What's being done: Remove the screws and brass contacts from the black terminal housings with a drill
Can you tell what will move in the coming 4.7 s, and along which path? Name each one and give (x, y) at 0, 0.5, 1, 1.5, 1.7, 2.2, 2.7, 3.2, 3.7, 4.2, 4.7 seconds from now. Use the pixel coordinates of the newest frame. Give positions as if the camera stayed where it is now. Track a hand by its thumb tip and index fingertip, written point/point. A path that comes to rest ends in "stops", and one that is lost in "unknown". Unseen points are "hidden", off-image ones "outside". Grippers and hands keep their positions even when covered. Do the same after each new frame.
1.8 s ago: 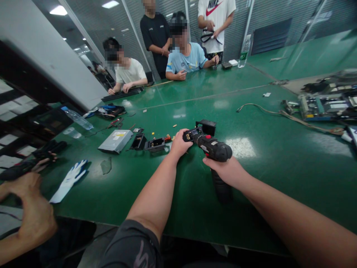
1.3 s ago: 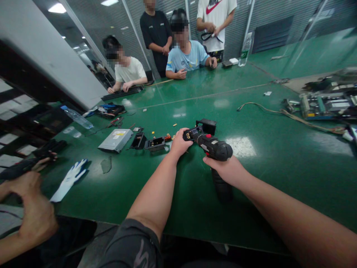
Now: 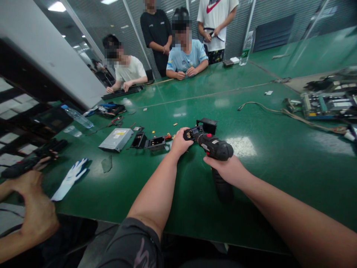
right hand: (204, 157)/(204, 146) (204, 158)/(204, 151) (203, 160)/(208, 159) (204, 160)/(202, 155) (204, 159)/(202, 152) (204, 159)/(202, 155) (203, 160)/(206, 158) (204, 160)/(203, 158) (204, 159)/(203, 154) (204, 159)/(203, 154) (204, 159)/(205, 156)

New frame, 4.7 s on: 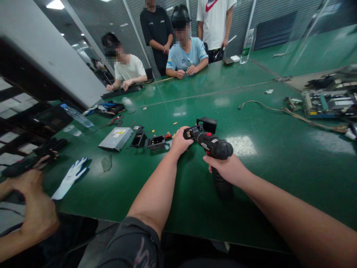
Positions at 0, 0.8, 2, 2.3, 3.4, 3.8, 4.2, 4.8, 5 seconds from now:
right hand: (204, 158)/(205, 156) (203, 160)/(205, 157) (203, 159)/(203, 155) (203, 159)/(202, 155) (204, 159)/(204, 156) (203, 160)/(204, 157) (203, 159)/(205, 157) (203, 157)/(209, 165) (203, 157)/(208, 165)

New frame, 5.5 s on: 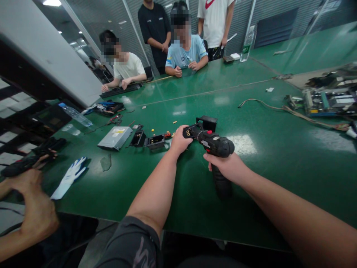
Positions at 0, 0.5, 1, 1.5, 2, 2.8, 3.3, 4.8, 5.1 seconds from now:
right hand: (202, 157)/(209, 163) (203, 157)/(208, 160) (203, 158)/(203, 151) (203, 158)/(204, 147) (203, 158)/(204, 148) (203, 158)/(204, 150) (203, 158)/(205, 153) stops

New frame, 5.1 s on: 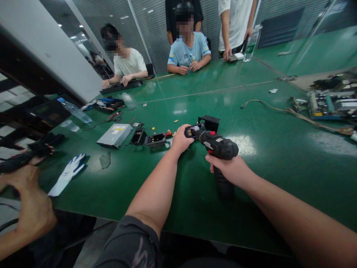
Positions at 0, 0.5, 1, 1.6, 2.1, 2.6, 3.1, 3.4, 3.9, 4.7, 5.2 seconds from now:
right hand: (205, 159)/(208, 153) (205, 159)/(207, 152) (204, 158)/(206, 152) (204, 159)/(211, 162) (204, 158)/(211, 164) (204, 158)/(210, 161) (204, 158)/(211, 165) stops

